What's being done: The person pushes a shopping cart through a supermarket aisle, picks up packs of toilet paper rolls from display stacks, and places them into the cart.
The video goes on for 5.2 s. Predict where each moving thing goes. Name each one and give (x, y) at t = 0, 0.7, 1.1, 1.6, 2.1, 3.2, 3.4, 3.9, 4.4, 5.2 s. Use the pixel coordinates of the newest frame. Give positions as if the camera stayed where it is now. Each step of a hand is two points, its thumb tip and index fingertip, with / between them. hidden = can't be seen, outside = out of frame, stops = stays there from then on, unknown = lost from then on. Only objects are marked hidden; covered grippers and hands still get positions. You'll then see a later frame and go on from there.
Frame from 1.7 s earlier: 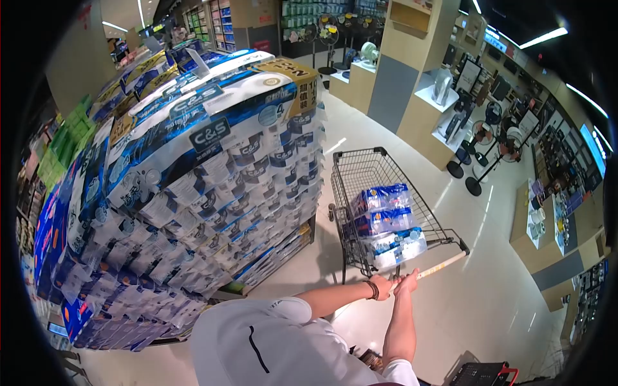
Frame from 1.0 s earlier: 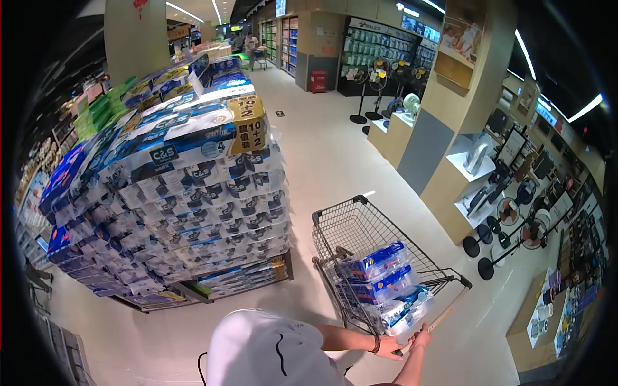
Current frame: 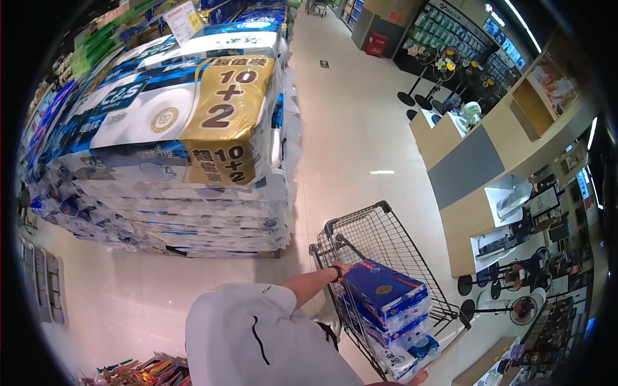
metal wire shopping cart: (382, 288) (384, 275) (389, 268) (382, 215) (366, 156) (325, 95) (321, 92) (323, 83) (330, 77) (322, 54)
left hand: (356, 266)/(345, 272) (348, 256)/(338, 255) (354, 256)/(344, 253) (309, 264)/(305, 266) (323, 241)/(322, 242) (307, 126)/(299, 125) (302, 122)/(297, 119) (300, 109)/(297, 108) (300, 99)/(298, 99) (309, 72)/(304, 70)
right hand: (424, 354)/(420, 361) (426, 346)/(423, 352) (429, 325)/(427, 329) (429, 259)/(430, 265) (391, 201)/(387, 204) (363, 114)/(366, 109) (369, 115)/(371, 110) (367, 107)/(366, 106) (366, 102)/(367, 101) (354, 69)/(361, 74)

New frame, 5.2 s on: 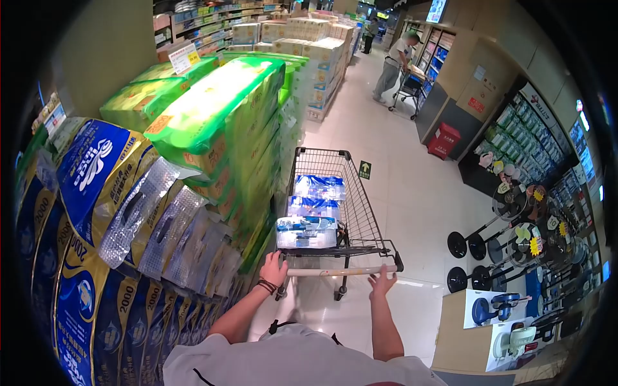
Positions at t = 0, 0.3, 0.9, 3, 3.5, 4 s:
metal wire shopping cart: (330, 214) (337, 190) (367, 171) (378, 150) hidden hidden
left hand: (285, 263)/(278, 252) (320, 242)/(306, 229) (288, 295)/(285, 298) (339, 156)/(338, 160) unknown
right hand: (381, 267)/(392, 272) (341, 248)/(339, 249) (395, 204)/(394, 208) (439, 178)/(442, 181) unknown

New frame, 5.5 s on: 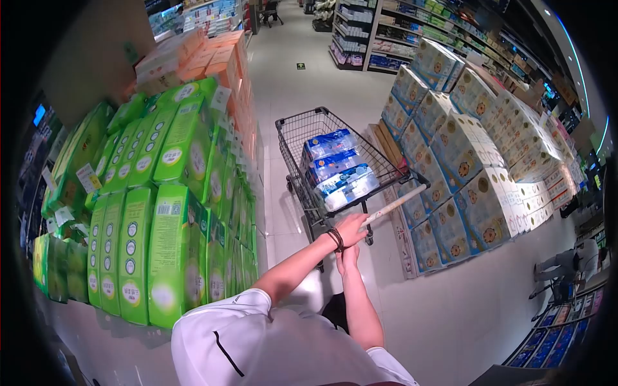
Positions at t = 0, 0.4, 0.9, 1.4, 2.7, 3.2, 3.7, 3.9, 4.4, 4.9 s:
metal wire shopping cart: (338, 169) (338, 128) (327, 99) (316, 81) (316, 68) (307, 57) (297, 52) (290, 49) (264, 47) (224, 52)
left hand: (364, 229)/(365, 215) (329, 164)/(323, 160) (321, 132)/(316, 130) (339, 108)/(332, 107) (301, 120)/(302, 123) (285, 64)/(287, 72) (278, 62)/(281, 66) (274, 58)/(275, 61) (248, 63)/(251, 66) (222, 68)/(224, 70)
right hand: (348, 237)/(344, 235) (415, 292)/(413, 291) (427, 262)/(424, 265) (366, 125)/(364, 129) (366, 66)/(366, 66) (361, 58)/(360, 59) (346, 49)/(346, 50) (338, 45)/(339, 47) (306, 37)/(307, 38) (261, 37)/(262, 37)

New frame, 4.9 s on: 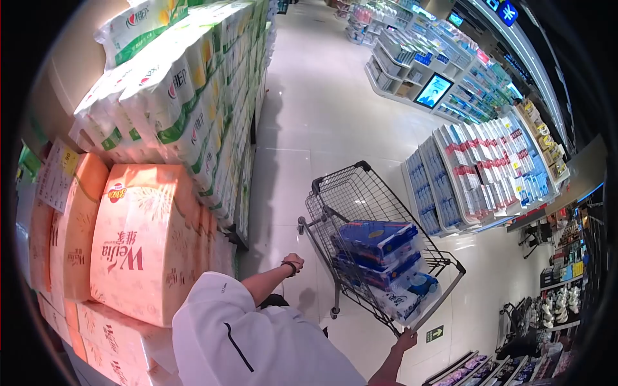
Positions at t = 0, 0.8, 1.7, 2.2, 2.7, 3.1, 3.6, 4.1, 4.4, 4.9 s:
metal wire shopping cart: (377, 246) (360, 124) (347, 76) (341, 63) (338, 56) (336, 54) (324, 60) (323, 52) (323, 45) (319, 37)
left hand: (305, 260)/(303, 263) (343, 160)/(338, 158) (344, 107)/(343, 98) (360, 93)/(356, 81) (339, 96)/(335, 95) (314, 121)/(312, 126) (302, 75)/(300, 81) (302, 60)/(304, 62) (302, 53)/(303, 54) (298, 47)/(300, 49)
right hand: (406, 329)/(410, 328) (379, 260)/(376, 261) (379, 171)/(377, 173) (360, 84)/(357, 87) (362, 71)/(359, 75) (370, 60)/(370, 63) (376, 60)/(377, 60) (374, 59)/(379, 60) (369, 51)/(373, 53) (359, 38)/(362, 40)

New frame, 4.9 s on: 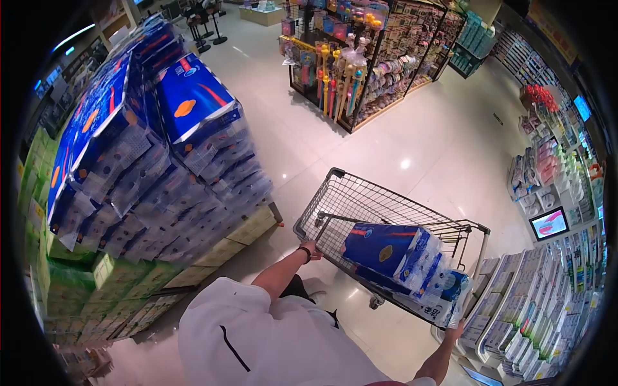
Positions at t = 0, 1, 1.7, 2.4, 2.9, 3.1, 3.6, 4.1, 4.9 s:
metal wire shopping cart: (388, 245) (344, 139) (285, 79) (238, 61) (223, 53) (223, 51) (221, 53) (222, 39) (221, 41)
left hand: (316, 242)/(319, 245) (295, 158)/(294, 161) (319, 99)/(313, 96) (239, 70)/(235, 71) (228, 60)/(226, 59) (226, 62)/(224, 59) (229, 60)/(226, 59) (245, 38)/(241, 36) (210, 80)/(210, 84)
right hand: (455, 315)/(460, 317) (415, 190)/(419, 193) (322, 119)/(319, 120) (332, 93)/(331, 95) (305, 86)/(305, 87) (281, 75)/(280, 76) (238, 57)/(237, 60) (247, 37)/(244, 42) (260, 26)/(261, 27)

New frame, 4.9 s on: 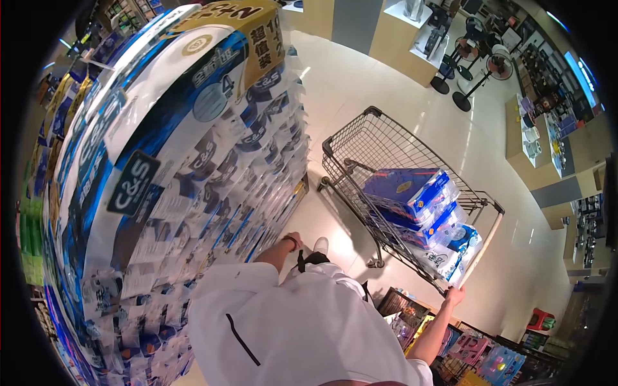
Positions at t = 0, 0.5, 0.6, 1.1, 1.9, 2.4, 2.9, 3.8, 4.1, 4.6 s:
metal wire shopping cart: (410, 198) (419, 186) (420, 184) (426, 176) (394, 128) (345, 89) (292, 67) (242, 66) stops
left hand: (302, 243)/(298, 242) (305, 209)/(305, 210) (323, 196)/(322, 196) (364, 169)/(367, 174) (337, 123)/(330, 127) (327, 38)/(327, 36) (328, 68)/(324, 66) (315, 103)/(314, 110) (317, 143)/(321, 148) (223, 38)/(218, 40)
right hand: (455, 282)/(455, 282) (477, 250)/(480, 259) (480, 245)/(484, 253) (494, 225)/(498, 233) (473, 166)/(477, 175) (404, 104)/(410, 105) (373, 96)/(373, 99) (353, 77)/(353, 80) (291, 47)/(291, 50) (200, 27)/(198, 30)

